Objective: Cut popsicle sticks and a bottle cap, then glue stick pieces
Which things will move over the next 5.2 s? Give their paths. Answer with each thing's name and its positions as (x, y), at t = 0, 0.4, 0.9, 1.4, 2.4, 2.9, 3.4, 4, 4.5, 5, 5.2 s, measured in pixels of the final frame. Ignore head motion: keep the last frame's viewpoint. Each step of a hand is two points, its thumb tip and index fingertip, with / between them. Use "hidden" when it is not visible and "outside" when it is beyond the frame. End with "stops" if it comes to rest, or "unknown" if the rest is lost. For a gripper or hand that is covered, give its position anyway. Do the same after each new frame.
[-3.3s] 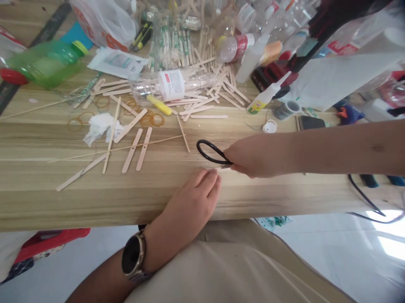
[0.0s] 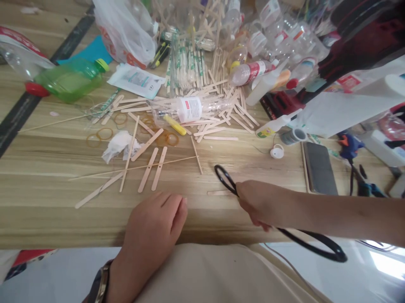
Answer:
black loop-handled scissors: (253, 206) (254, 209) (251, 202) (246, 212) (252, 198) (244, 199) (260, 219) (260, 203) (262, 190) (267, 193) (271, 190)
wooden popsicle stick: (223, 193) (223, 193) (234, 196) (236, 190) (246, 189) (238, 198) (244, 199) (250, 183) (246, 170) (255, 165) (256, 169)
left hand: (180, 199)/(177, 215) (200, 198)/(201, 196) (224, 205)/(222, 209) (223, 207)/(229, 204) (242, 199)/(243, 212) (232, 191)/(238, 211) (235, 201)/(228, 222) (238, 187)/(232, 211) (233, 174)/(233, 202) (241, 171)/(240, 198) (247, 174)/(244, 199)
right hand: (238, 202)/(245, 214) (241, 204)/(250, 219) (250, 204)/(247, 206) (250, 205)/(235, 204) (246, 198)/(250, 215) (246, 202)/(235, 203) (246, 210)/(256, 239) (255, 200)/(244, 212) (253, 183)/(239, 196) (262, 184)/(242, 185) (256, 182)/(252, 200)

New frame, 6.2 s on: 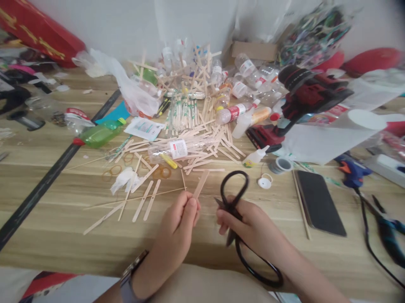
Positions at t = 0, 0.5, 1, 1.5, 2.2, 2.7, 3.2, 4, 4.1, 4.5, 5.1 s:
black loop-handled scissors: (235, 220) (216, 220) (216, 220) (216, 220) (216, 220) (216, 220) (216, 220) (216, 220) (216, 220) (214, 218) (212, 218)
wooden popsicle stick: (197, 193) (207, 197) (206, 199) (207, 204) (209, 206) (211, 207) (216, 209) (216, 208) (217, 209) (215, 208) (217, 214)
black smartphone: (319, 202) (319, 202) hidden hidden (337, 198) (318, 192) (314, 192) stops
left hand: (194, 198)/(197, 217) (202, 201)/(201, 220) (200, 202)/(198, 222) (202, 205)/(199, 227) (205, 208)/(200, 231) (206, 210)/(200, 233) (213, 212)/(206, 233) (213, 210)/(205, 231) (214, 211)/(208, 231) (213, 213)/(211, 220) (216, 214)/(209, 230)
right hand: (216, 209)/(219, 218) (264, 204)/(259, 201) unknown

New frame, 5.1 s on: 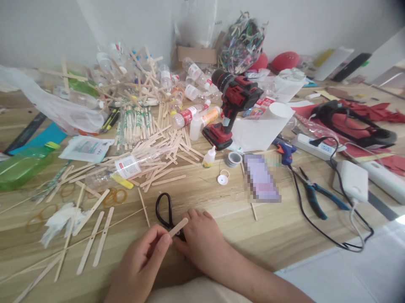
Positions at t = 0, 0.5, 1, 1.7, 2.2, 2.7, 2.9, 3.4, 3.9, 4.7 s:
black loop-handled scissors: (178, 232) (185, 223) (186, 219) (259, 209) (286, 213) (273, 198) (238, 215) (193, 229) (188, 233) (187, 236)
wooden popsicle stick: (173, 231) (167, 229) (157, 221) (158, 224) (158, 226) (160, 226) (164, 224) (168, 215) (165, 219) (164, 218)
left hand: (170, 233)/(167, 252) (164, 231)/(163, 239) (153, 227)/(157, 227) (154, 227)/(157, 241) (154, 229)/(157, 242) (155, 231)/(161, 236) (159, 232)/(167, 231) (162, 223)/(174, 221) (160, 225)/(171, 232) (155, 230)/(163, 238)
right hand: (177, 238)/(181, 230) (183, 233)/(188, 224) (176, 226)/(181, 227) (247, 205)/(238, 204) (275, 205)/(281, 219) (261, 192)/(255, 193) (227, 215)/(224, 216) (183, 229)/(184, 233) (180, 231)/(183, 242) (177, 233)/(180, 240)

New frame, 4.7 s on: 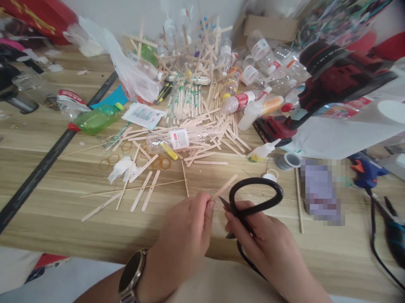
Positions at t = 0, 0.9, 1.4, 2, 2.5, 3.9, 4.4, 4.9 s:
black loop-handled scissors: (241, 219) (234, 236) (239, 239) (245, 214) (242, 226) (237, 223) (244, 216) (244, 216)
wooden popsicle stick: (217, 194) (219, 200) (223, 200) (221, 194) (219, 197) (218, 190) stops
left hand: (210, 202)/(213, 212) (212, 211)/(220, 213) (210, 210)/(220, 214) (211, 210)/(219, 201) (210, 211)/(218, 207) (209, 205)/(217, 197) (206, 209)/(218, 195) (206, 212)/(219, 195)
right hand: (231, 212)/(230, 220) (247, 221)/(228, 209) (245, 223)/(225, 203) (234, 209)/(224, 214) (235, 215)/(220, 214) (233, 209)/(217, 200) (227, 202)/(217, 215) (226, 206)/(228, 235)

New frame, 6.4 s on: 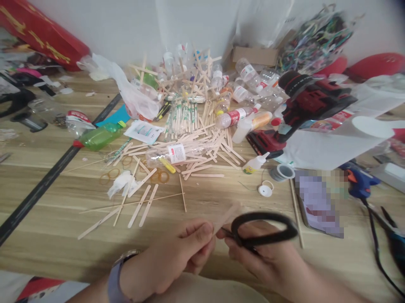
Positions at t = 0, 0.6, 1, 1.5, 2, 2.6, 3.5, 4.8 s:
black loop-handled scissors: (247, 240) (243, 258) (244, 249) (242, 262) (248, 230) (247, 227) (233, 230) (229, 231)
wooden popsicle stick: (220, 224) (220, 220) (218, 218) (206, 207) (202, 205) (204, 229) (212, 230) (207, 231)
left hand: (216, 222)/(200, 257) (216, 220)/(204, 253) (214, 220)/(203, 250) (204, 217)/(189, 240) (204, 213)/(203, 235) (205, 231)/(202, 240) (205, 263)/(211, 244) (202, 265)/(208, 246)
right hand: (235, 235)/(226, 238) (240, 240)/(219, 228) (234, 234)/(218, 229) (238, 236)/(221, 218) (233, 227)/(224, 225) (228, 221)/(238, 233) (227, 233)/(228, 232) (219, 234)/(234, 238)

